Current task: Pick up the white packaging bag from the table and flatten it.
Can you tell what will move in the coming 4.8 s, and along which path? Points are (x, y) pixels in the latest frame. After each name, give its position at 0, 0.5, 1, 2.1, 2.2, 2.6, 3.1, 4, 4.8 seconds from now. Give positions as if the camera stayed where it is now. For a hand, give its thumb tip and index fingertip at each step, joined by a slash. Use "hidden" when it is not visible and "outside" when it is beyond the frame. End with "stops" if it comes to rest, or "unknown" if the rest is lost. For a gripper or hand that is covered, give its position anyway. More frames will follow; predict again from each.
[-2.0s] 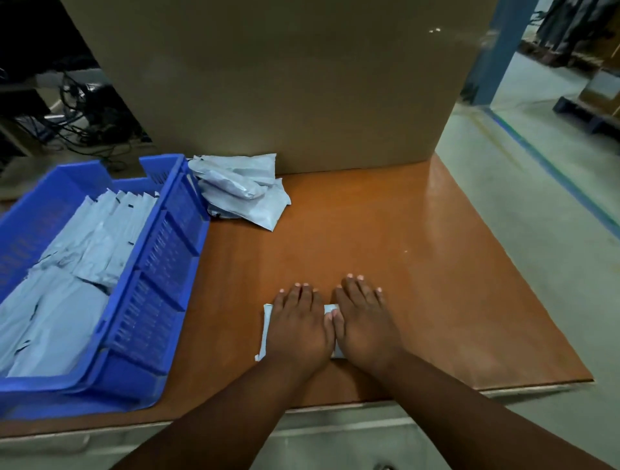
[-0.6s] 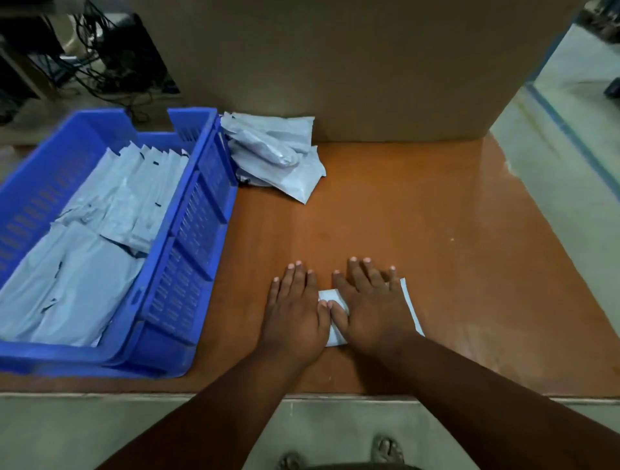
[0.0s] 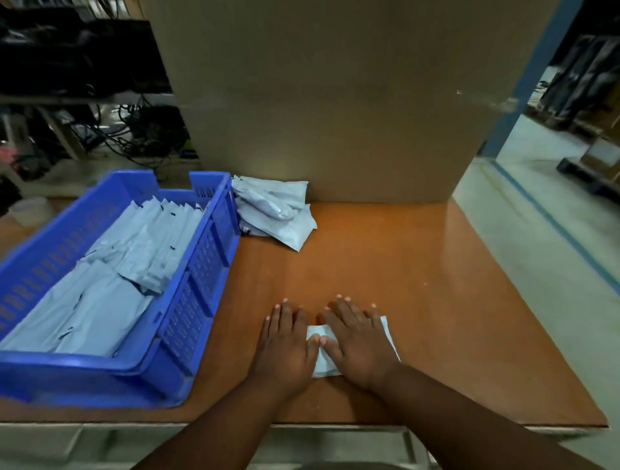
white packaging bag: (334, 349) (343, 347) (342, 348) (342, 347) (342, 346) (340, 345) (343, 346) (337, 345) (350, 327)
left hand: (314, 332)/(303, 306) (307, 389)/(301, 343) (317, 384)/(314, 334) (354, 380)/(347, 334) (347, 380)/(343, 333) (336, 381)/(321, 331) (309, 353)/(299, 313) (315, 341)/(291, 307) (327, 336)/(318, 314)
right hand: (323, 334)/(326, 309) (317, 392)/(316, 346) (334, 386)/(321, 332) (356, 380)/(357, 333) (353, 379)/(352, 331) (350, 378)/(353, 329) (371, 352)/(382, 306) (369, 346)/(365, 316) (375, 316)/(376, 303)

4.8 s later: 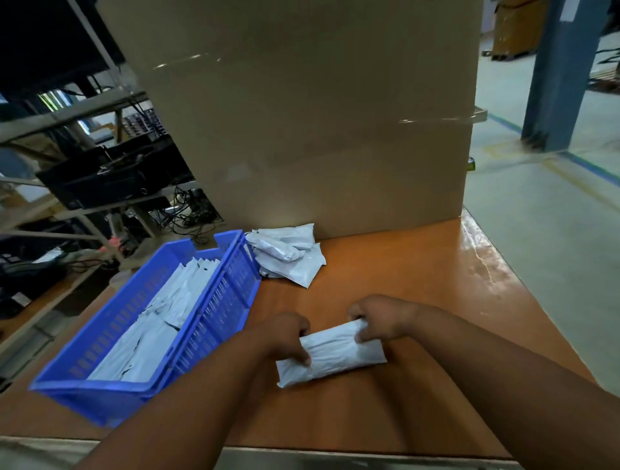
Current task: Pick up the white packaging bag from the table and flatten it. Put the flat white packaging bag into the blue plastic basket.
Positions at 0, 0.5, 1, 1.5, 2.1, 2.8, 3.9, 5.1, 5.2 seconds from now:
white packaging bag: (331, 353) (230, 297) (138, 331) (151, 346) (152, 345) (162, 343) hidden hidden hidden
left hand: (311, 362)/(300, 342) (216, 310)/(197, 297) (129, 361)/(108, 356) (137, 377)/(119, 377) (137, 379)/(124, 372) (143, 381)/(132, 371) (252, 276)/(246, 276) (272, 254)/(275, 271) (280, 257)/(279, 271)
right hand: (357, 341)/(356, 328) (257, 266)/(251, 258) (161, 303)/(154, 297) (172, 327)/(163, 331) (165, 330)/(157, 332) (192, 311)/(187, 315) (274, 260)/(271, 258) (282, 269)/(283, 248) (286, 271)/(287, 253)

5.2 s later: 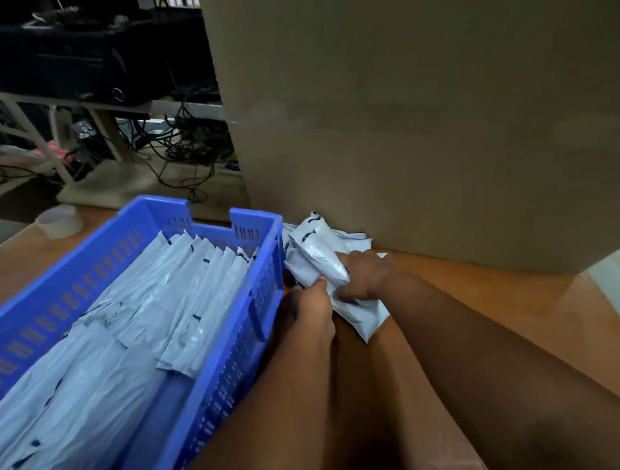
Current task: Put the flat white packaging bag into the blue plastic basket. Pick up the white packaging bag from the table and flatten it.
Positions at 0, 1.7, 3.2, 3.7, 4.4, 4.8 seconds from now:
glossy white packaging bag with black stripe: (321, 251) hidden (483, 346) stops
white packaging bag: (354, 304) hidden (498, 394) stops
left hand: (326, 270)/(314, 284) (303, 267)/(308, 270) outside outside outside outside
right hand: (334, 297)/(333, 263) (320, 270)/(312, 240) outside outside outside outside

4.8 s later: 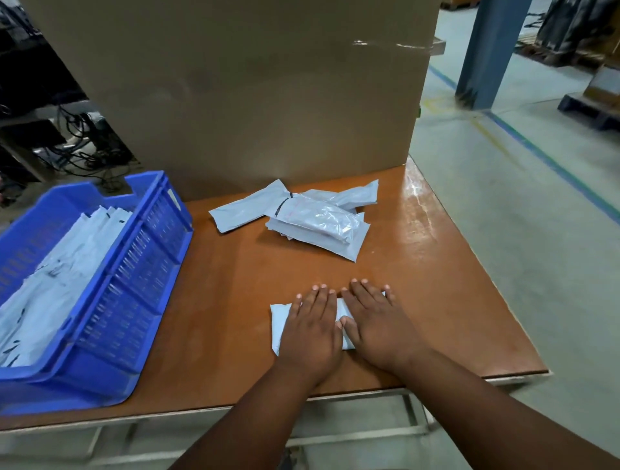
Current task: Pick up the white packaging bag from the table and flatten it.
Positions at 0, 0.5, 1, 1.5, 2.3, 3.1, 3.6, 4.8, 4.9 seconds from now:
left hand: (336, 322)/(331, 296) (340, 319)/(333, 292) (302, 315)/(295, 290) (302, 318)/(295, 291) (336, 335)/(333, 302) (363, 355)/(346, 304) (360, 352)/(342, 298) (319, 323)/(318, 290) (326, 330)/(323, 297)
right hand: (346, 314)/(346, 288) (343, 315)/(345, 286) (311, 314)/(310, 290) (310, 317)/(308, 290) (346, 340)/(343, 302) (364, 347)/(352, 301) (353, 339)/(349, 294) (327, 316)/(321, 289) (330, 325)/(326, 296)

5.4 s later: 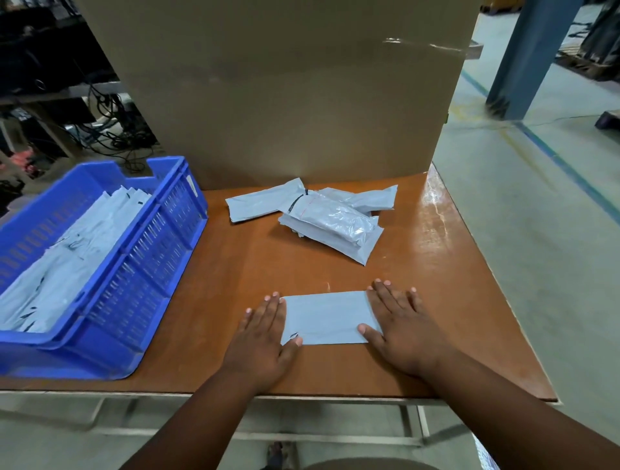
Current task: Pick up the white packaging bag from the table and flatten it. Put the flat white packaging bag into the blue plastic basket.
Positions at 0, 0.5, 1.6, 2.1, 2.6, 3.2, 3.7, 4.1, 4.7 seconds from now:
white packaging bag: (327, 318) (335, 316) (339, 301) (213, 226) outside (81, 286) (79, 293) (77, 290) hidden
left hand: (295, 336)/(281, 300) (333, 313)/(330, 286) (304, 301)/(293, 292) (181, 238)/(157, 238) outside (38, 321)/(41, 316) (33, 327)/(23, 324) (38, 334)/(28, 327) (139, 213)/(132, 206)
right hand: (363, 322)/(370, 286) (335, 318)/(330, 288) (369, 288)/(368, 276) (253, 189)/(245, 182) (26, 194)/(17, 190) (100, 264)/(93, 264) (104, 275)/(98, 272) (86, 274)/(86, 261) (155, 203)/(158, 195)

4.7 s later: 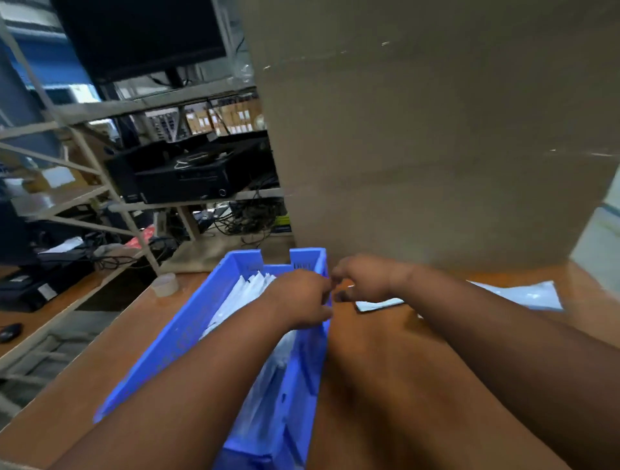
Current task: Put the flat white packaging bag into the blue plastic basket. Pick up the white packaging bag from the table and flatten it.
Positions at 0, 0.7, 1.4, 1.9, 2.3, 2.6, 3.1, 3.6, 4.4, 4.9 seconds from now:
glossy white packaging bag with black stripe: (479, 313) (485, 324) (491, 316) (470, 453) (475, 453) (474, 454) (468, 454) (465, 455) (478, 459) (471, 460)
left hand: (328, 309)/(321, 301) (484, 334)/(492, 294) (490, 313)/(486, 301) (450, 407)/(447, 413) (497, 464)/(480, 421) outside/(475, 428) (464, 449)/(446, 401) (456, 451)/(438, 406) (513, 450)/(495, 408) (512, 452)/(495, 408)
right hand: (338, 299)/(334, 289) (524, 349)/(512, 317) (547, 318)/(541, 303) (529, 418)/(558, 444) (510, 464)/(495, 422) (505, 468)/(491, 425) (484, 435)/(476, 401) (486, 438)/(477, 403) (519, 447)/(512, 410) (519, 448)/(512, 408)

